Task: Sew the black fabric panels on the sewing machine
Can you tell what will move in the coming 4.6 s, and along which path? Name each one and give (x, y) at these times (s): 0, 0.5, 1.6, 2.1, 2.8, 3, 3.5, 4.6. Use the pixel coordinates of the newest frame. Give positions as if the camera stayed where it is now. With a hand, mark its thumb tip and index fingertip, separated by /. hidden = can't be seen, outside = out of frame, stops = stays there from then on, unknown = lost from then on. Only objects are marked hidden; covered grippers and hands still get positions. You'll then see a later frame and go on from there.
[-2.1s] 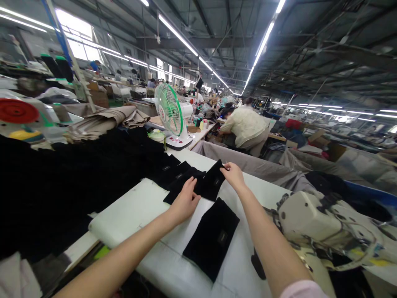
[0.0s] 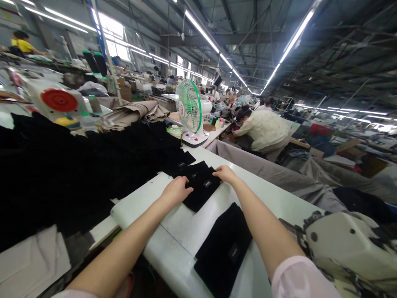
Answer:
black fabric panel with label: (202, 188) (207, 181) (353, 193) (244, 257) (229, 250) (230, 251) (228, 255) hidden
black fabric panel with label: (190, 175) hidden (233, 215) (212, 232) stops
black fabric panel with label: (179, 163) (179, 163) (179, 163) (179, 163) (179, 163) (179, 163) (179, 163) (193, 174)
pink thread snips: hidden (230, 155) outside (289, 204) (252, 212) (259, 211) hidden hidden
left hand: (191, 189)/(190, 184) (195, 177)/(195, 185) (235, 186)/(242, 187) (205, 232)/(217, 238) (216, 248)/(214, 241) (220, 250)/(214, 240) (195, 246)/(182, 256) (178, 179)/(177, 173)
right hand: (211, 171)/(213, 170) (223, 159)/(226, 161) (381, 163)/(377, 171) (270, 208)/(272, 206) (242, 217)/(244, 213) (247, 213)/(250, 212) (241, 208)/(244, 204) (203, 160)/(205, 159)

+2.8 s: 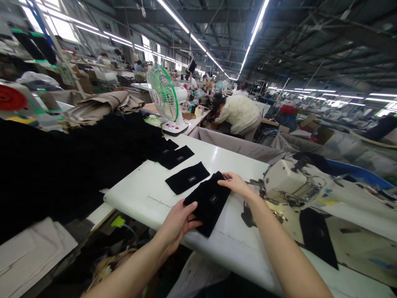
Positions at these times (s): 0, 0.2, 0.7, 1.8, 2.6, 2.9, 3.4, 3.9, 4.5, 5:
black fabric panel with label: (177, 156) (177, 156) (177, 156) (175, 157) (210, 202) (206, 206) (194, 193) (160, 166) hidden hidden
black fabric panel with label: (165, 149) (165, 149) (165, 149) (165, 149) (165, 149) (165, 149) (165, 149) (151, 139) (168, 154) (179, 157)
pink thread snips: (226, 176) (230, 174) hidden hidden hidden hidden (199, 205) (171, 165) (189, 148) (210, 178)
left hand: (199, 203)/(197, 200) (201, 201)/(197, 199) (183, 206)/(173, 215) (162, 164)/(160, 160) (198, 224)/(202, 201) (188, 191)/(184, 183) (156, 160)/(160, 162) (158, 120)/(159, 123) (159, 175)/(164, 176) unknown
right hand: (219, 182)/(221, 179) (222, 177)/(224, 177) (218, 175)/(221, 173) (184, 145)/(186, 144) (226, 184)/(229, 184) (223, 188)/(228, 183) (193, 203)/(194, 195) (163, 162)/(164, 165) (178, 149)/(179, 151) (200, 173)/(203, 178)

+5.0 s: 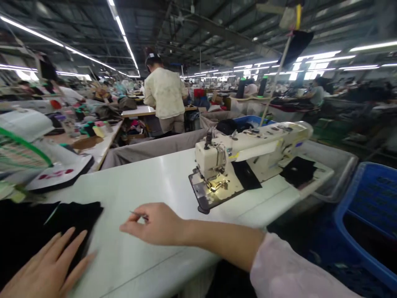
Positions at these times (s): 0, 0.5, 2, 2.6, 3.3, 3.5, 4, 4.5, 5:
black fabric panel with label: (246, 175) (246, 173) (244, 210) (226, 225) (220, 214) (220, 216) (218, 210) (221, 217) (219, 218)
pink thread snips: (140, 217) hidden (277, 195) (261, 233) (250, 237) (251, 236) (238, 218) (252, 240) (249, 249)
right hand: (120, 225)/(129, 226) (258, 181)/(263, 184) (265, 198)/(264, 202) (248, 236)/(248, 237) (245, 235)/(240, 231) (246, 233)/(237, 225) (232, 222)/(227, 213) (245, 240)/(237, 235) (250, 237)/(239, 241)

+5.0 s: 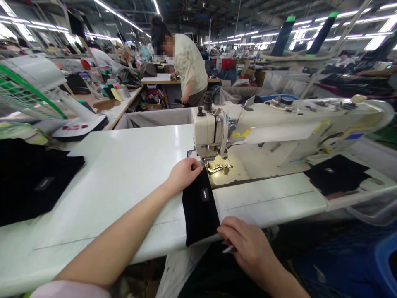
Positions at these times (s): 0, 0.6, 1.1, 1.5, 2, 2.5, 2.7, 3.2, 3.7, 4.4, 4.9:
black fabric panel with label: (200, 205) (199, 203) (199, 203) (199, 201) (199, 188) (198, 183) (198, 180) (196, 171) (194, 166) (192, 157) (190, 153)
pink thread snips: (229, 248) (224, 238) (223, 238) (222, 234) (221, 235) (222, 230) (220, 224) (217, 208) (213, 193) hidden hidden
left hand: (200, 168)/(197, 173) (200, 166)/(198, 170) (200, 166)/(198, 170) (200, 165)/(198, 168) (207, 208)/(214, 201) (205, 208)/(211, 197) (205, 204)/(211, 193) (204, 192)/(210, 183) (205, 195)/(210, 193) (201, 177)/(206, 177) (202, 172)/(206, 172)
right hand: (234, 234)/(219, 235) (232, 236)/(217, 232) (232, 237)/(217, 232) (230, 232)/(216, 229) (231, 234)/(217, 230) (230, 226)/(216, 222) (227, 221)/(214, 216) (221, 206)/(213, 203) (215, 191)/(209, 189) (211, 179)/(208, 177) (217, 184)/(213, 182)

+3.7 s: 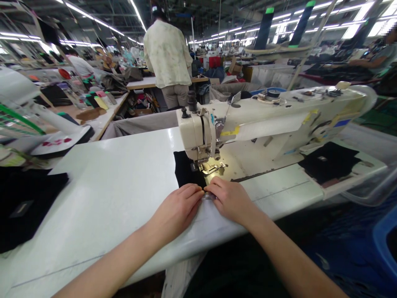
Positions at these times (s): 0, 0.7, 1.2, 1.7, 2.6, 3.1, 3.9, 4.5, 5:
black fabric panel with label: (187, 171) (184, 162) (182, 158) (180, 154) (161, 176) (151, 184) (139, 216) (86, 252) outside
pink thread snips: (210, 196) hidden hidden (211, 188) (216, 189) (215, 189) (222, 204) (222, 204) hidden
left hand: (201, 201)/(206, 197) (196, 181)/(201, 180) (196, 176)/(201, 175) (195, 177)/(191, 163) (158, 175)/(151, 170) (147, 183)/(146, 180) (130, 214)/(137, 206) outside/(102, 262) outside
right hand: (212, 194)/(206, 192) (207, 182)/(203, 180) (213, 186)/(209, 185) (214, 187)/(209, 184) (217, 189)/(211, 187) (214, 189)/(211, 187) (164, 186)/(167, 194) (72, 214)/(85, 189) (14, 190)/(29, 186)

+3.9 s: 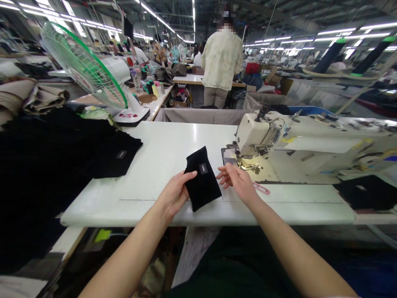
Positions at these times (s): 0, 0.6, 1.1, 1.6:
black fabric panel with label: (202, 178) (175, 187) (112, 159) (113, 169)
left hand: (198, 175)/(201, 171) (175, 211)/(177, 198) (85, 175)/(85, 171) (100, 183)/(94, 176)
right hand: (226, 162)/(219, 170) (173, 162)/(173, 150) (127, 139)/(130, 139) unknown

